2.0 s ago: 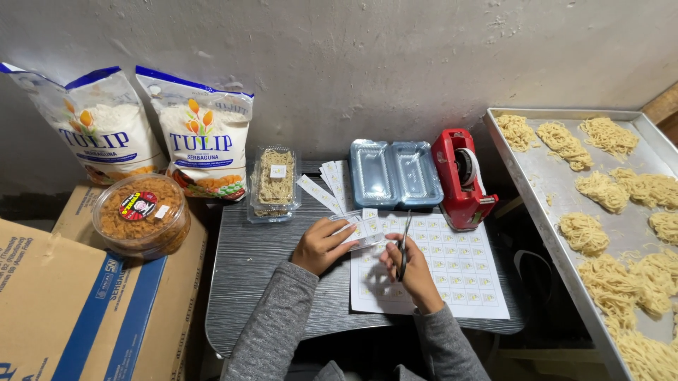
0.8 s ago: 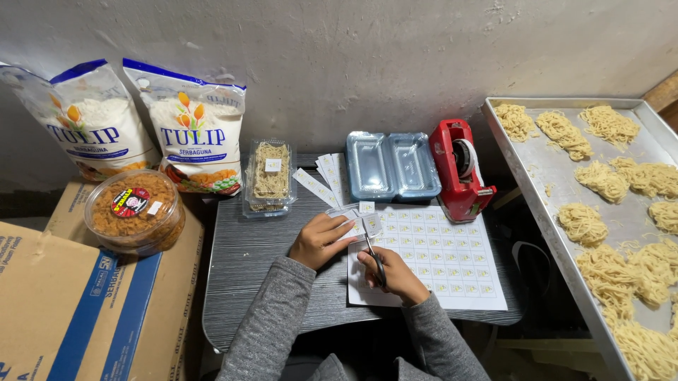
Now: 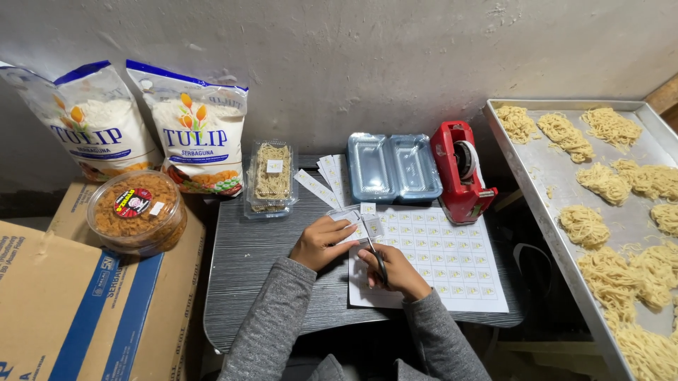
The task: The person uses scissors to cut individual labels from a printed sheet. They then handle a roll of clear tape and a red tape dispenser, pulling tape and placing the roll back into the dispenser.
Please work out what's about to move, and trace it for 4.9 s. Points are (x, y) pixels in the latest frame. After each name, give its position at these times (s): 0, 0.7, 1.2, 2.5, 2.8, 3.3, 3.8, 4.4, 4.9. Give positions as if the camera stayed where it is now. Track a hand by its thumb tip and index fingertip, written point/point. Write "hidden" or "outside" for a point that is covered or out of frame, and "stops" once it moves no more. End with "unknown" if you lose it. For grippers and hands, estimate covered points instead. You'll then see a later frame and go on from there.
black-handled scissors: (375, 252) (375, 242) (393, 230) (373, 255) stops
left hand: (356, 241)/(358, 227) (353, 240)/(353, 224) (359, 243)/(358, 225) (351, 233)/(350, 216) stops
right hand: (360, 252)/(359, 261) (358, 240)/(358, 247) (373, 232)/(375, 233) (357, 256)/(352, 255) (354, 255)/(351, 257) (354, 254)/(351, 256) (355, 253)/(351, 256) (357, 254)/(354, 260) (355, 253)/(355, 261)

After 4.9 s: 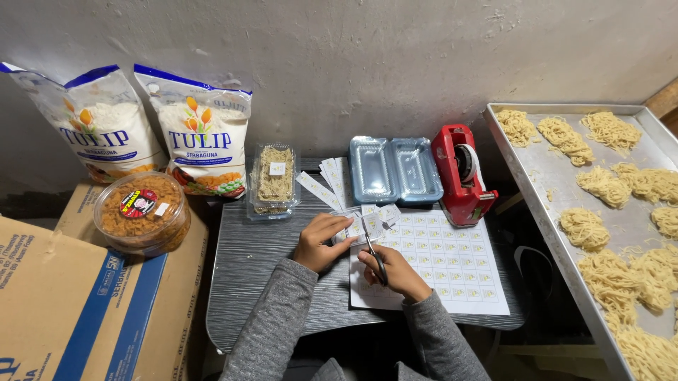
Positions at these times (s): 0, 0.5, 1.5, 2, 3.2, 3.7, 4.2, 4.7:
black-handled scissors: (374, 253) (370, 256) (364, 253) (402, 257) (448, 248) stops
small clear tub of cut labels: (352, 228) (352, 228) (352, 228) (354, 227) (370, 226) stops
left hand: (354, 236)/(353, 220) (349, 226)/(345, 233) (349, 230)/(341, 241) (342, 228)/(331, 234) (370, 245)/(366, 232) (369, 245)/(363, 229) (374, 248)/(372, 223) (373, 244)/(363, 225)
right hand: (358, 254)/(357, 262) (353, 258)/(355, 266) (349, 248)/(349, 263) (380, 259)/(388, 246) (387, 219)/(392, 220) (382, 215)/(382, 214) (391, 239)/(397, 227) (373, 222)/(382, 212)

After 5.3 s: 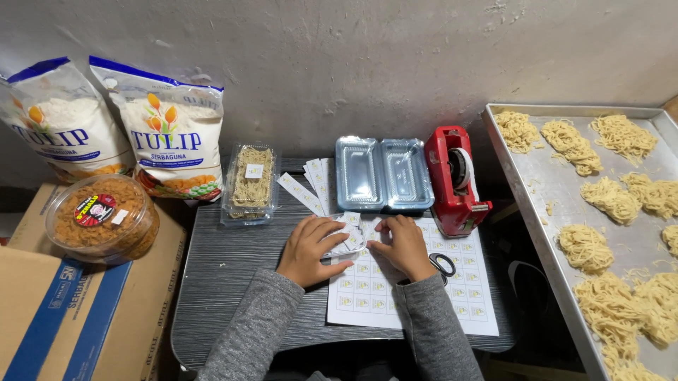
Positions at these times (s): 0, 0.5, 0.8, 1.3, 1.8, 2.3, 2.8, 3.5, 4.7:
black-handled scissors: (435, 265) (435, 265) (435, 265) (435, 265) (435, 265) (435, 265) (435, 265) (435, 265) (362, 295)
small clear tub of cut labels: (343, 237) (341, 236) (342, 237) (341, 240) (338, 239) (324, 247) (336, 264) (486, 301) (476, 286)
printed label sheet: (412, 275) (412, 275) (412, 275) (412, 275) (412, 275) (412, 275) (412, 275) (412, 275) (333, 312)
long white label strip: (300, 194) (300, 194) (300, 194) (300, 194) (300, 194) (300, 194) (300, 194) (300, 194) (282, 208)
left hand: (352, 263)/(347, 238) (346, 255)/(332, 243) (351, 260)/(347, 231) (350, 264)/(343, 238) (345, 262)/(340, 221) (327, 269)/(317, 218) (329, 303)/(303, 236) (341, 291)/(331, 296) (296, 257)/(283, 245)
right hand: (369, 244)/(378, 232) (355, 232)/(362, 221) (354, 218)/(357, 213) (365, 228)/(374, 223) (372, 230)/(374, 228) (323, 257)/(328, 234) (365, 252)/(362, 238) (525, 306)/(515, 295) (366, 315)/(374, 289)

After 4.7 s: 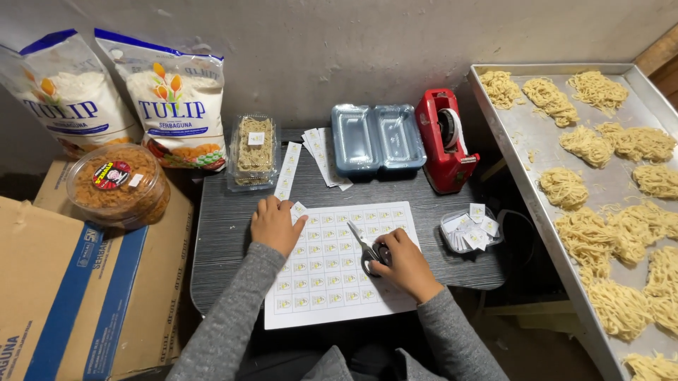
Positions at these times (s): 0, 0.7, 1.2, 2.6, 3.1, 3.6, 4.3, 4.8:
black-handled scissors: (367, 250) (459, 246) (408, 259) (387, 238) (383, 243) (393, 238) stops
roll of clear tape: hidden hidden hidden hidden (350, 193) (381, 206) (387, 220) (377, 225)
left hand: (303, 218)/(289, 209) (300, 216)/(294, 208) (386, 268)/(382, 256) (104, 261)/(72, 238) (326, 193)/(320, 168) (359, 211)/(362, 192) (382, 219)/(384, 224) (305, 197)/(314, 203)
right hand: (371, 265)/(377, 243) (443, 259)/(445, 240) (385, 264)/(386, 263) (385, 247)/(385, 235) (381, 247)/(381, 229) (406, 219)/(396, 220) (405, 226)/(390, 228) (389, 242)/(382, 244)

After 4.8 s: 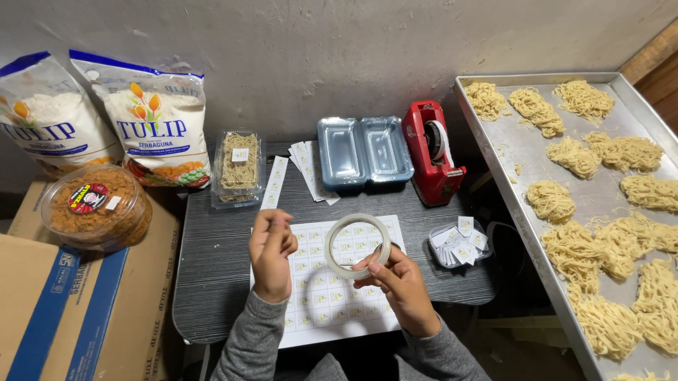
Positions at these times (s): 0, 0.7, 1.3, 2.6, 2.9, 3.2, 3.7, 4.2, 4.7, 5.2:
roll of clear tape: (357, 246) (350, 277) (390, 247) (380, 249) (394, 244) (370, 256) (359, 261) stops
left hand: (283, 218)/(292, 224) (331, 215)/(333, 238) (161, 320)/(150, 300) (207, 250)/(224, 256) (155, 325)/(139, 290) (250, 248)/(254, 238) (434, 179)/(434, 175) (458, 148)/(460, 152) (432, 117)/(434, 120) (425, 124)/(430, 132)
right hand: (369, 264)/(363, 264) (373, 276)/(364, 280) (415, 252)/(401, 252) (405, 258)/(392, 257) (415, 253)/(404, 248) (386, 259)/(379, 258) (453, 199)/(456, 182) (459, 178)/(460, 163) (433, 150)/(446, 142) (439, 141)/(445, 138)

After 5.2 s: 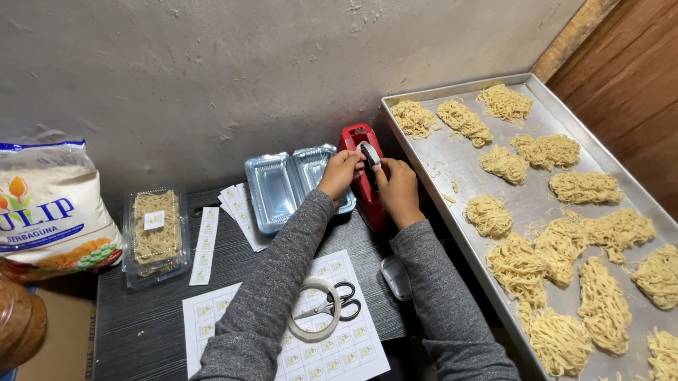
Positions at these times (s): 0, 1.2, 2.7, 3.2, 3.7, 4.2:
left hand: (359, 151)/(366, 157) (369, 169)/(355, 166) (376, 184)/(364, 155) (375, 185)/(349, 160) (368, 186)/(348, 164) (362, 187)/(345, 165)
right hand: (376, 166)/(382, 162) (385, 166)/(387, 164) (389, 172)/(380, 157) (380, 169)/(376, 156) (373, 179)/(379, 158) (379, 211)/(381, 188)

